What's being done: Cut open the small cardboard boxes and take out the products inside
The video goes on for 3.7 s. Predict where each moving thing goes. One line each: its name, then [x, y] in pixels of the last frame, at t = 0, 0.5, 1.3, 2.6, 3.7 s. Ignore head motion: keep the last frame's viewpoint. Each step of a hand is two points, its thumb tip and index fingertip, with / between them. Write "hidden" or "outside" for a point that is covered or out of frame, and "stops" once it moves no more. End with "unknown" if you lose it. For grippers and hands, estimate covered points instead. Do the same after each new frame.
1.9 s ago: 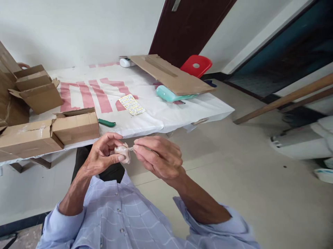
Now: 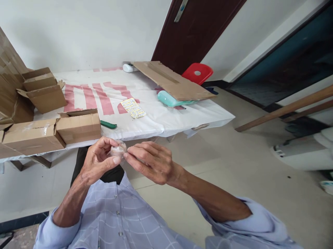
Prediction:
crumpled wad of clear tape: [118, 151] [120, 156] [114, 151] [87, 145] [99, 145]
left hand: [123, 158]/[117, 149] [125, 161]/[118, 152] [119, 155]/[114, 150] [99, 146]/[97, 145] [104, 144]/[105, 138]
right hand: [130, 158]/[124, 162] [116, 154]/[115, 150] [119, 142]/[123, 148] [99, 142]/[97, 147] [102, 142]/[101, 141]

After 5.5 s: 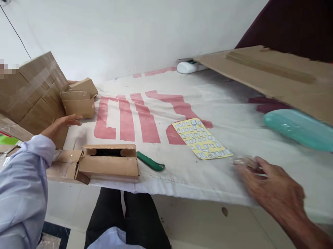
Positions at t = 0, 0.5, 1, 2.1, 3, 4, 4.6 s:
crumpled wad of clear tape: [248, 165] [261, 161] hidden [272, 178] stops
small cardboard box: [108, 164] [108, 164] [109, 158] [122, 173] [125, 181] [139, 193] [128, 198]
right hand: [237, 164]/[245, 158] [251, 161]/[269, 151] unknown

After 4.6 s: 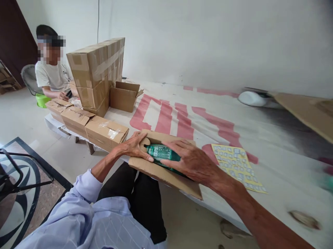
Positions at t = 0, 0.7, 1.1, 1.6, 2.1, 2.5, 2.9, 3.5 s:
small cardboard box: [164, 165] [172, 157] [174, 161] [187, 160] stops
green canister: [163, 154] [164, 153] [170, 150] [192, 130] [175, 103] [171, 113] [197, 131] [188, 132]
left hand: [153, 163]/[149, 133] [156, 154]/[155, 131] [161, 160]/[159, 135] [173, 134]/[167, 104] [160, 79]/[160, 95] [171, 87]/[163, 103] [172, 138]/[174, 107] [169, 145]/[177, 117]
right hand: [163, 155]/[159, 143] [174, 165]/[168, 154] [169, 155]/[161, 140] [215, 115]/[206, 113] [219, 85]/[187, 97] [200, 93]/[180, 110] [230, 138]/[220, 119] [211, 137]/[208, 121]

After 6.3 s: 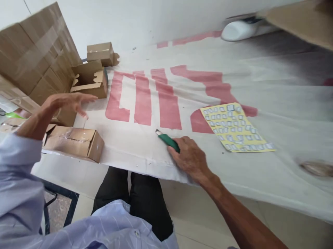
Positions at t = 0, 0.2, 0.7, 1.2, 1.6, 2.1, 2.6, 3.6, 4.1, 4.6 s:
green utility knife: [168, 140] [172, 141] [172, 141] [172, 142] [182, 126] [125, 146] [197, 132] [196, 158] stops
small cardboard box: [75, 143] [75, 143] [128, 149] [126, 149] [129, 150] [130, 152] [128, 150] [127, 154] [128, 155] [130, 160]
left hand: [80, 129]/[91, 107] [61, 154]/[78, 127] [117, 166]/[117, 130] [102, 163]/[97, 141] [106, 165]/[101, 147] [107, 167]/[104, 146] [106, 168]/[102, 141] [109, 171]/[107, 150] [109, 171]/[108, 152] [109, 179]/[109, 159]
right hand: [169, 146]/[168, 144] [173, 147]/[173, 143] [176, 147]/[176, 143] [172, 144]/[171, 138] [186, 131]/[178, 133] [128, 142]/[137, 147] [191, 132]/[192, 132] [121, 143]/[118, 143] [118, 141]/[124, 148] [113, 145]/[130, 149]

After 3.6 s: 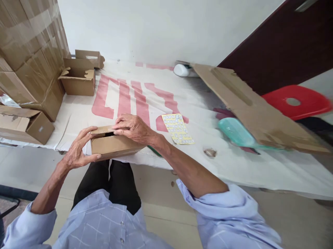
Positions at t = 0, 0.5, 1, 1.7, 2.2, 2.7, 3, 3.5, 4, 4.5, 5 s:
small cardboard box: [116, 142] [118, 142] [122, 146] [127, 153] [123, 143] [120, 136] [120, 138] [127, 140] [128, 147] [126, 147] [137, 139]
left hand: [102, 155]/[100, 138] [101, 155]/[102, 139] [100, 163]/[104, 144] [100, 171]/[108, 153] unknown
right hand: [113, 132]/[110, 131] [112, 128]/[116, 135] [111, 129]/[123, 135] [130, 131]/[132, 137] [240, 132]/[230, 134] [212, 141]/[207, 145] [208, 145]/[204, 149] [195, 129]/[194, 126] [141, 168]/[142, 174] [129, 153]/[126, 149] [147, 148]/[140, 137]

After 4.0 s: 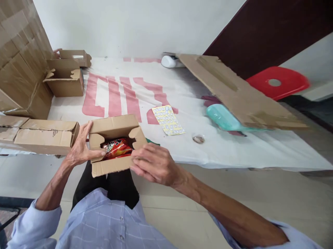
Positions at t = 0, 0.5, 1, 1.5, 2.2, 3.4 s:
small cardboard box: [117, 145] [116, 145] [127, 136] [126, 141] [115, 136] [115, 136]
red snack packet: [117, 148] [115, 149] [120, 147] [123, 146] [124, 110] [98, 93]
left hand: [105, 153]/[94, 120] [101, 148]/[92, 121] [111, 168]/[97, 127] [110, 162]/[97, 126] [94, 134]/[80, 102] [94, 97]/[81, 100]
right hand: [131, 165]/[133, 170] [120, 151]/[116, 147] [137, 144]/[131, 134] [125, 147]/[120, 143] [136, 115]/[126, 109] [107, 89]/[106, 90]

